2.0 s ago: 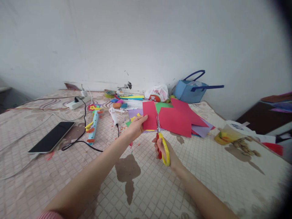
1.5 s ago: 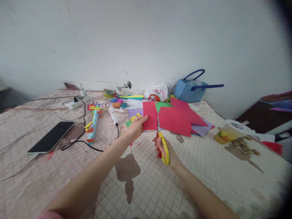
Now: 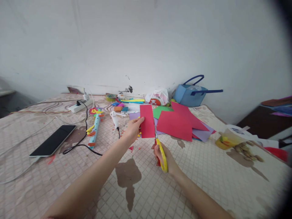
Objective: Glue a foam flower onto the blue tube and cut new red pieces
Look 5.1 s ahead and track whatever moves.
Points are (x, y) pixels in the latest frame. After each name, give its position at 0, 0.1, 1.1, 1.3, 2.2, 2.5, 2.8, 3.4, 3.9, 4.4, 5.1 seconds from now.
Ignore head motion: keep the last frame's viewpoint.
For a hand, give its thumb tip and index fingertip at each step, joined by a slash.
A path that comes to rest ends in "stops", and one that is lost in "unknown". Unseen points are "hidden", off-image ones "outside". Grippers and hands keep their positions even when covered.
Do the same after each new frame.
yellow and red scissors: (159, 146) (159, 146) (161, 145) (161, 145) (162, 144) (162, 143) (162, 143) (163, 142) (163, 142) (164, 141) (166, 139)
small red foam rectangle: (147, 121) (148, 122) (150, 124) (150, 124) (152, 126) (152, 127) (152, 127) (154, 129) (155, 130) (155, 131) (152, 131)
left hand: (146, 118)/(147, 120) (146, 118)/(147, 121) (150, 121)/(151, 124) (150, 121)/(151, 124) (151, 122)/(151, 127) (152, 123)/(153, 126) (152, 123)/(152, 127) (154, 125)/(154, 130) (155, 126)/(154, 131) (155, 127)/(156, 131) (150, 126)/(151, 130)
right hand: (153, 144)/(153, 150) (154, 144)/(154, 149) (155, 142)/(155, 149) (155, 142)/(156, 149) (158, 141)/(156, 148) (157, 140)/(158, 149) (156, 141)/(157, 148) (159, 140)/(159, 148) (158, 140)/(158, 146) (160, 138)/(159, 146) (160, 137)/(161, 143)

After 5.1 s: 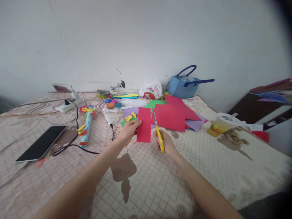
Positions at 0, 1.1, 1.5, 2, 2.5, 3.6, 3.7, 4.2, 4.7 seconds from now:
yellow and red scissors: (158, 131) (165, 135) stops
small red foam rectangle: (144, 125) (133, 130) (132, 132) (135, 135) (141, 156) (136, 159) (137, 161) (134, 155) (133, 153)
left hand: (143, 121)/(144, 124) (123, 145)/(125, 129) (126, 146)/(128, 143) (124, 140)/(121, 141) (131, 154)/(129, 154) (130, 165)/(128, 165) (129, 164)/(128, 163) (129, 159)/(126, 160) (129, 153)/(126, 154)
right hand: (153, 130)/(154, 136) (138, 129)/(142, 131) (138, 131)/(136, 132) (136, 134)/(135, 134) (135, 149)/(133, 150) (135, 160)/(133, 157) (132, 159)/(133, 159) (130, 163)/(134, 158) (129, 158)/(132, 155)

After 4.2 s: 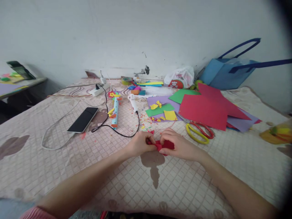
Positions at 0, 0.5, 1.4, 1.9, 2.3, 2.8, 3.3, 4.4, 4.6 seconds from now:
small red foam rectangle: (164, 145) (163, 143) (164, 145) (164, 148) (165, 148) (167, 148) stops
left hand: (157, 148)/(155, 148) (159, 142)/(154, 142) (158, 141)/(155, 133) (159, 142)/(156, 133) (160, 141)/(157, 132) (161, 140)/(158, 141) stops
right hand: (160, 152)/(164, 148) (159, 147)/(162, 145) (164, 139)/(160, 136) (161, 140)/(158, 140) (163, 139)/(162, 142) (162, 139)/(162, 142) (163, 134)/(165, 142) (161, 140)/(162, 143) (162, 139)/(162, 142)

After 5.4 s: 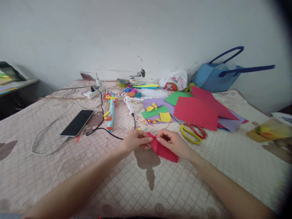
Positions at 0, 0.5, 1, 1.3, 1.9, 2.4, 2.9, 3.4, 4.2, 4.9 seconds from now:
left hand: (155, 140)/(152, 142) (154, 138)/(151, 140) (155, 140)/(152, 143) (155, 140)/(152, 143) (153, 138)/(151, 140) (151, 132)/(152, 139) (153, 137)/(151, 139) (152, 135)/(149, 139) (154, 139)/(150, 143) (154, 136)/(150, 142)

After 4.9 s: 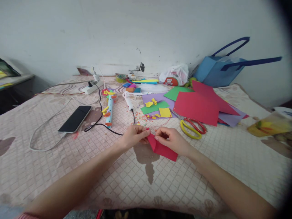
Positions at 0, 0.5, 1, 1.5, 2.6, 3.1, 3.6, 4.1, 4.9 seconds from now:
left hand: (153, 131)/(149, 138) (156, 138)/(153, 142) (158, 142)/(153, 146) (158, 148)/(155, 150) (154, 135)/(150, 140) (154, 135)/(151, 138) (155, 138)/(152, 139) (153, 131)/(148, 138) (154, 137)/(151, 138)

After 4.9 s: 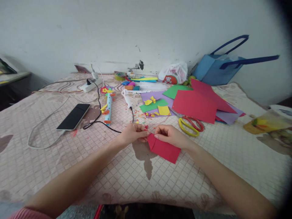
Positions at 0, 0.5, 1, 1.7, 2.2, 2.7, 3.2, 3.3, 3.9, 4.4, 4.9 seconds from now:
small red foam rectangle: (164, 148) (162, 148) (162, 149) (158, 147) (158, 142) (156, 144) (153, 152) (152, 154) (153, 149) (149, 150) (144, 139)
left hand: (153, 134)/(150, 135) (152, 127)/(149, 134) (153, 132)/(150, 135) (153, 138)/(150, 141) (147, 123)/(144, 130) (152, 130)/(150, 133) (151, 126)/(147, 130) (151, 126)/(146, 130) (150, 124)/(148, 132) (153, 137)/(150, 137) (148, 126)/(149, 132)
right hand: (155, 137)/(158, 138) (155, 135)/(158, 137) (155, 135)/(158, 137) (154, 132)/(158, 135) (157, 127)/(160, 130) (155, 129)/(159, 133) (150, 135)/(154, 138) (150, 137)/(154, 139) (152, 132)/(155, 136) (156, 127)/(157, 129) (159, 123)/(157, 127)

